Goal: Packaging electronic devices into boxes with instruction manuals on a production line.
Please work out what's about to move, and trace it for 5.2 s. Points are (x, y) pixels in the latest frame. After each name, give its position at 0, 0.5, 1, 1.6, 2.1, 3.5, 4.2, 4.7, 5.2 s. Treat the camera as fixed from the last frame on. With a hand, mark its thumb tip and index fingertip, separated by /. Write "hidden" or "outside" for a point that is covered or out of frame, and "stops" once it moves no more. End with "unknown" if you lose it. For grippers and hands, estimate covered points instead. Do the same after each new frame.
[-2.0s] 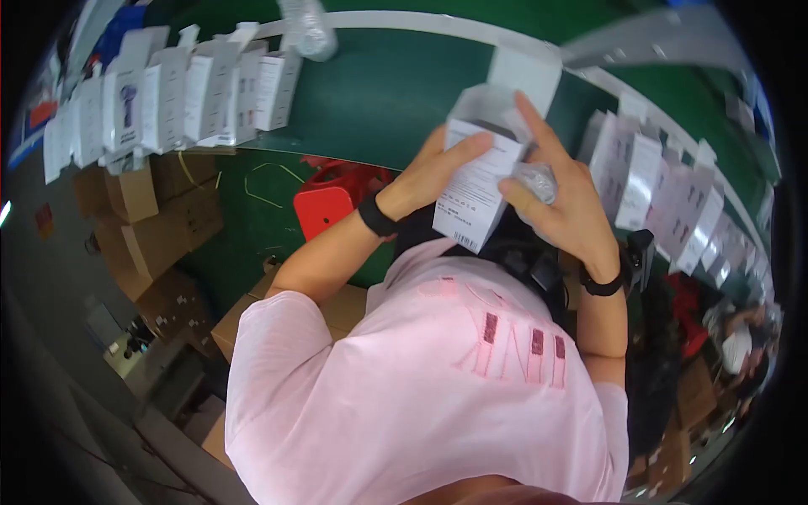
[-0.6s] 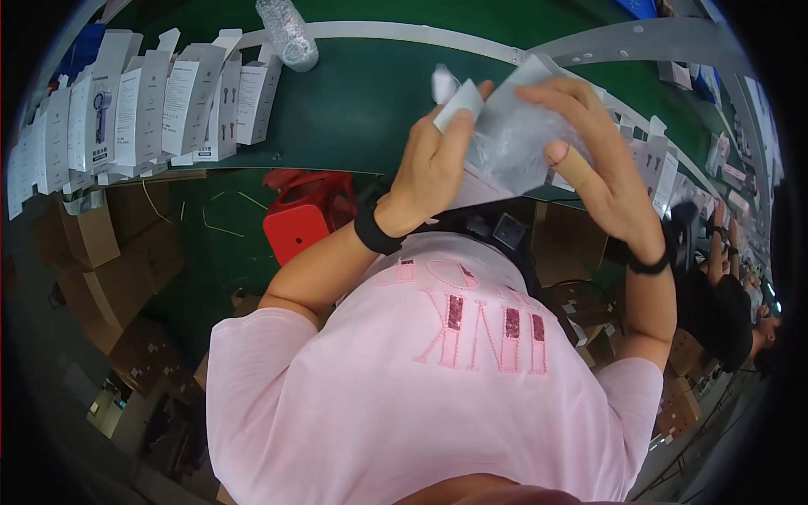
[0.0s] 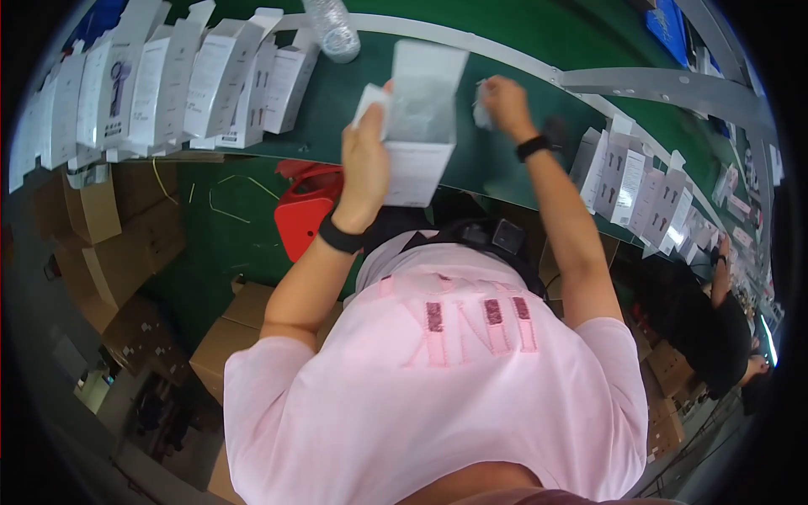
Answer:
white product box: (417, 145) (518, 216) (514, 197) (525, 223) (556, 230) (732, 232) hidden hidden hidden
small plastic accessory bag: (484, 109) (560, 169) (533, 159) hidden hidden hidden hidden hidden hidden
white product box: hidden hidden hidden hidden hidden (632, 43) (632, 43) (667, 79) (668, 222)
left hand: (370, 106)/(394, 89) (522, 114)/(551, 149) (512, 193)/(510, 108) (540, 211)/(555, 162) (563, 216)/(585, 160) (726, 253)/(734, 199) (591, 170)/(584, 149) (615, 189)/(592, 143) (629, 242)/(681, 165)
right hand: (478, 90)/(486, 79) (582, 170)/(584, 155) (589, 167)/(607, 85) (580, 205)/(582, 170) (591, 225)/(605, 193) (732, 249)/(755, 228) (661, 82)/(667, 75) (675, 91)/(675, 71) (639, 272)/(642, 252)

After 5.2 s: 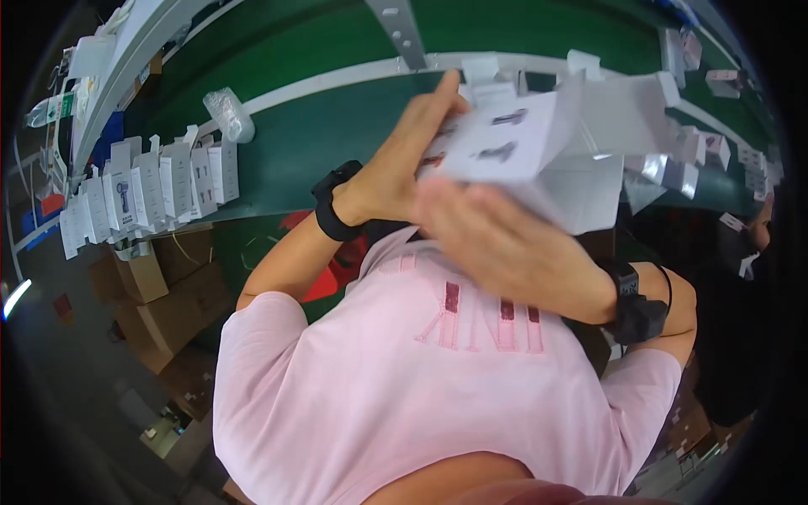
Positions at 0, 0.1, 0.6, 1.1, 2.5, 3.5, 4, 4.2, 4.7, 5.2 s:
white product box: (518, 151) (453, 166) (332, 155) (327, 166) (306, 162) (276, 188) (247, 185) (251, 201) (222, 237) (236, 244)
bubble-wrapped handheld fan: (229, 115) (229, 115) (229, 115) (223, 120) (374, 137) (256, 176) (213, 158) (216, 155) hidden hidden
small plastic accessory bag: hidden hidden hidden (342, 105) (342, 105) (342, 105) (297, 81) (158, 127) hidden hidden
left hand: (467, 205)/(447, 63) (422, 206)/(366, 100) (314, 135)/(348, 141) (327, 189)/(313, 154) (293, 134)/(291, 127) (249, 167)/(272, 161) (210, 155)/(223, 147) (220, 148)/(238, 144) (211, 213)/(246, 176) (222, 239)/(236, 211)
right hand: (475, 241)/(439, 211) (430, 318)/(388, 316) (362, 132)/(394, 107) (229, 129)/(250, 89) (396, 98)/(409, 85) (273, 192)/(282, 184) (303, 70)/(312, 59) (161, 114)/(169, 92) (217, 222)/(228, 226) (227, 217)/(257, 168)

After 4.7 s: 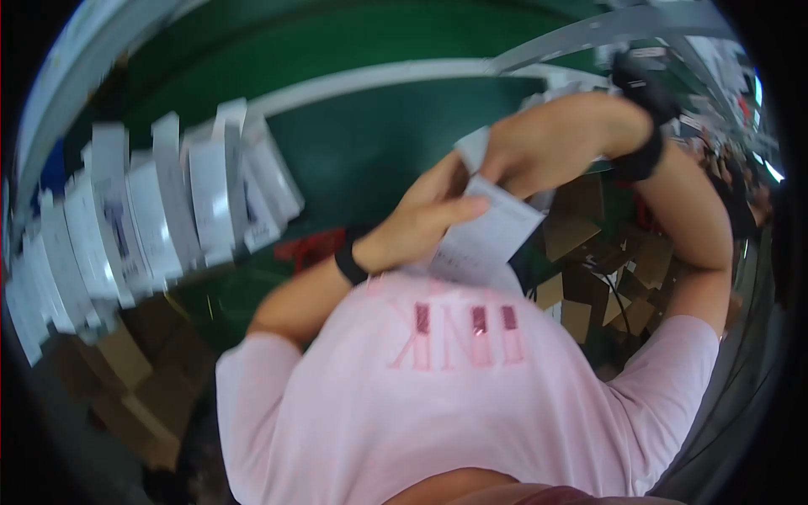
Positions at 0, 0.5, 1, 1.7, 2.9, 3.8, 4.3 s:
white product box: (486, 230) (502, 237) (521, 232) (549, 217) (632, 160) (649, 155) (649, 155)
bubble-wrapped handheld fan: hidden hidden hidden hidden (543, 23) (543, 23) (519, 33)
left hand: (483, 197)/(492, 154) (491, 231)/(519, 191) (526, 214)/(525, 155) (553, 206)/(563, 157) (572, 108)/(558, 104) (593, 58)/(601, 45) (527, 34)/(528, 30)
right hand: (512, 205)/(498, 212) (528, 196)/(507, 147) (567, 207)/(551, 182) (582, 199)/(573, 170) (624, 160)/(640, 164) (626, 147)/(630, 120) (624, 184)/(629, 163)

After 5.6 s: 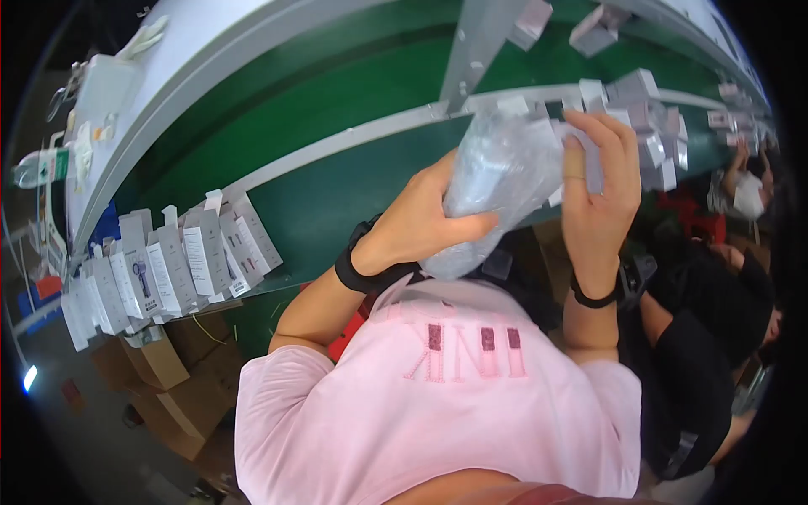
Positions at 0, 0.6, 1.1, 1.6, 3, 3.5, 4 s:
bubble-wrapped handheld fan: (492, 187) (319, 25) hidden hidden hidden hidden hidden
white product box: (530, 24) (530, 24) (530, 24) (410, 5) (505, 191) stops
white product box: (596, 30) (596, 30) (596, 30) (596, 30) (530, 15) (563, 44) (675, 135)
left hand: (493, 212)/(495, 163) (308, 17)/(312, 24) (467, 4)/outside (425, 21)/(409, 16) (575, 39)/outside (585, 72)/(574, 22) (670, 151)/(701, 84)
right hand: (580, 143)/(580, 119) (488, 232)/(483, 218) (502, 227)/(499, 211) (512, 225)/(510, 207) (580, 228)/(579, 195) (624, 195)/(639, 149) (727, 166)/(721, 158)

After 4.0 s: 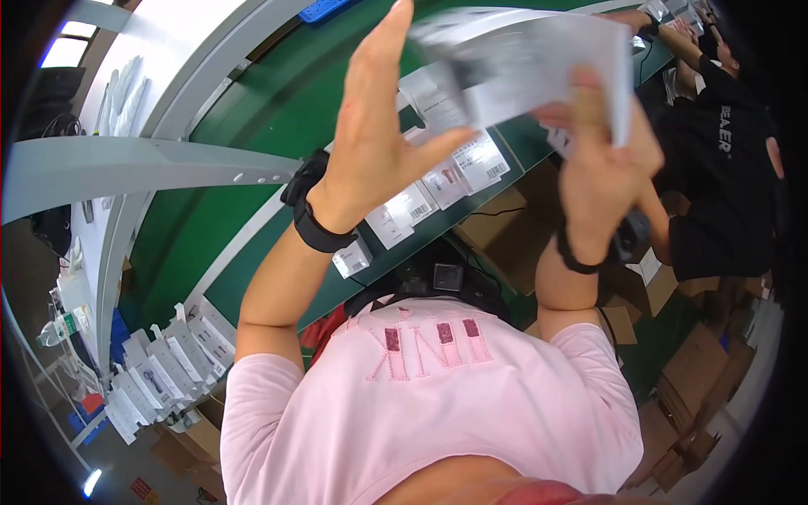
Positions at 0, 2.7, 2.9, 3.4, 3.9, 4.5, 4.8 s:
white product box: (530, 69) (542, 112) stops
bubble-wrapped handheld fan: hidden hidden (456, 10) (456, 10) (456, 10) (439, 12) (444, 20)
left hand: (464, 122)/(409, 5) (398, 320)/(387, 294) (411, 315)/(400, 286) (367, 320)/(353, 297) (382, 209)/(394, 143) (455, 24)/outside (434, 45)/(421, 13)

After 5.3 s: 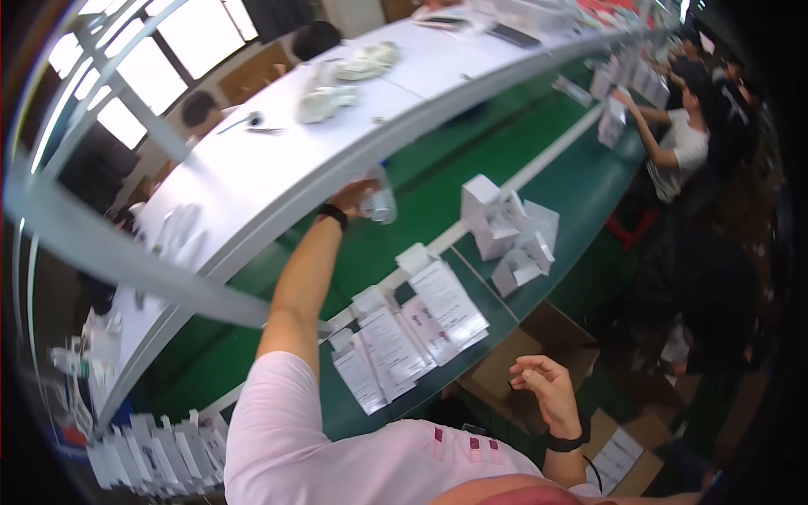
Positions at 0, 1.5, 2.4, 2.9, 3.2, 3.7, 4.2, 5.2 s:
white product box: (360, 377) (360, 377) (360, 377) (377, 374) (347, 406) (307, 420) (288, 450) (277, 475)
bubble-wrapped handheld fan: (377, 197) (234, 467) (314, 459) (427, 423) (424, 419) (386, 428) (268, 376) (224, 452)
left hand: (377, 188)/(376, 185) (229, 469)/(240, 443) (304, 462)/(331, 449) (346, 346)/(350, 356) (313, 388)/(324, 382) (324, 408)/(353, 412) (268, 425)/(271, 403) (246, 446)/(267, 440)
right hand: (526, 372)/(520, 362) (255, 477)/(224, 450) (295, 471)/(298, 416) (416, 422)/(406, 383) (415, 402)/(413, 387) (373, 415)/(365, 405) (244, 346)/(244, 330) (214, 429)/(212, 424)

